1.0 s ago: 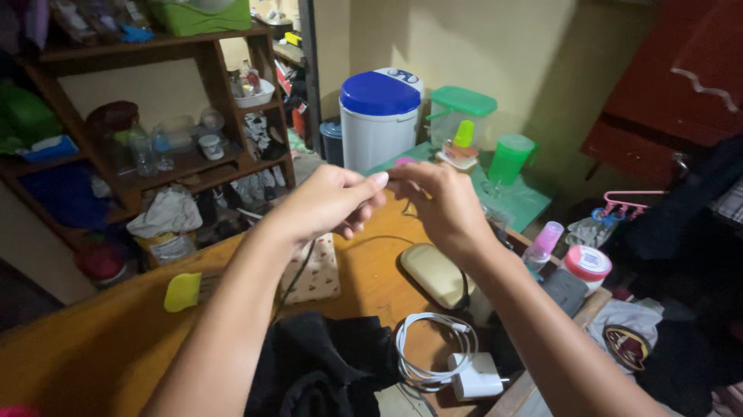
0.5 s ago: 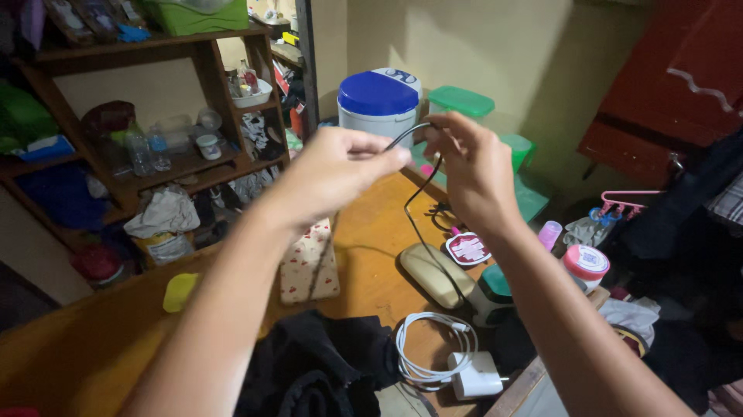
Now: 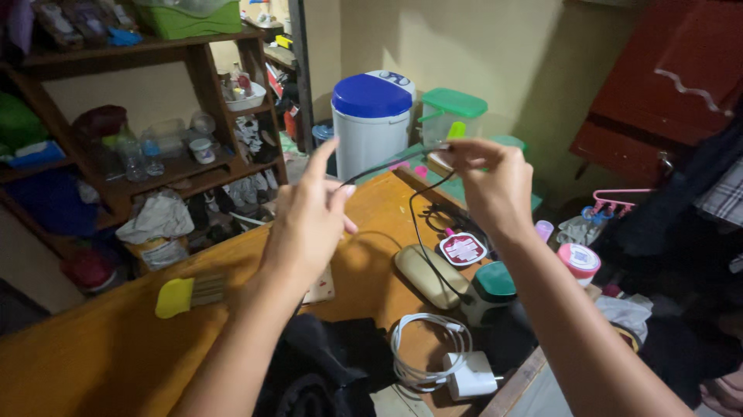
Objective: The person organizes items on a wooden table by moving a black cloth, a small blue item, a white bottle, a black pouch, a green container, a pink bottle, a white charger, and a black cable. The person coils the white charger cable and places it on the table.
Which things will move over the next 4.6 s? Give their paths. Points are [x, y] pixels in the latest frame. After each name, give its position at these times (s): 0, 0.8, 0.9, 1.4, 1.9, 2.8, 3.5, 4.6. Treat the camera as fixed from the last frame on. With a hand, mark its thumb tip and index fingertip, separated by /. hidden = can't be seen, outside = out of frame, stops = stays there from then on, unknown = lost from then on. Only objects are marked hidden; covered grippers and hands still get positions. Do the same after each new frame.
black cable with white charger plug: [406, 155] [349, 188] [337, 185] [384, 164] [373, 169] [351, 273] [404, 167] [395, 189]
left hand: [347, 190]/[336, 144] [359, 200]/[348, 177] [353, 197]/[340, 177] [337, 192]/[336, 189] [373, 169]/[371, 163] [388, 192]/[383, 229] [366, 235]/[356, 281] [389, 231]/[394, 231]
right hand: [448, 157]/[447, 143] [367, 178]/[359, 185] [356, 189]/[353, 190] [439, 209]/[432, 198] [401, 185]/[386, 158] [398, 217]/[398, 224] [485, 156]/[498, 121] [424, 98]/[417, 116]

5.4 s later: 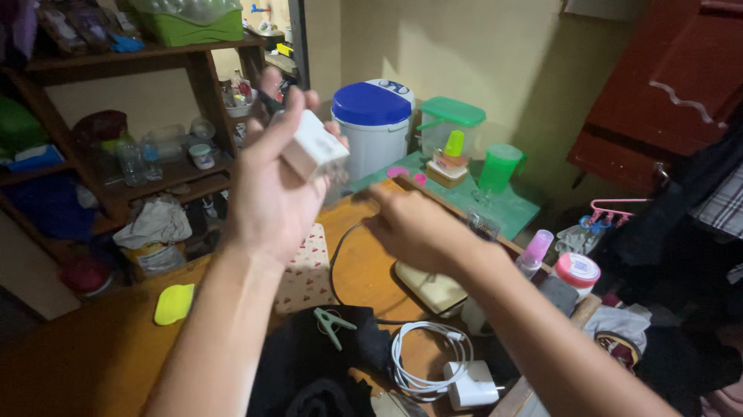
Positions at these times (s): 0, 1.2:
black cable with white charger plug: [331, 197] [341, 228]
left hand: [293, 101]/[281, 79] [341, 174]/[354, 133]

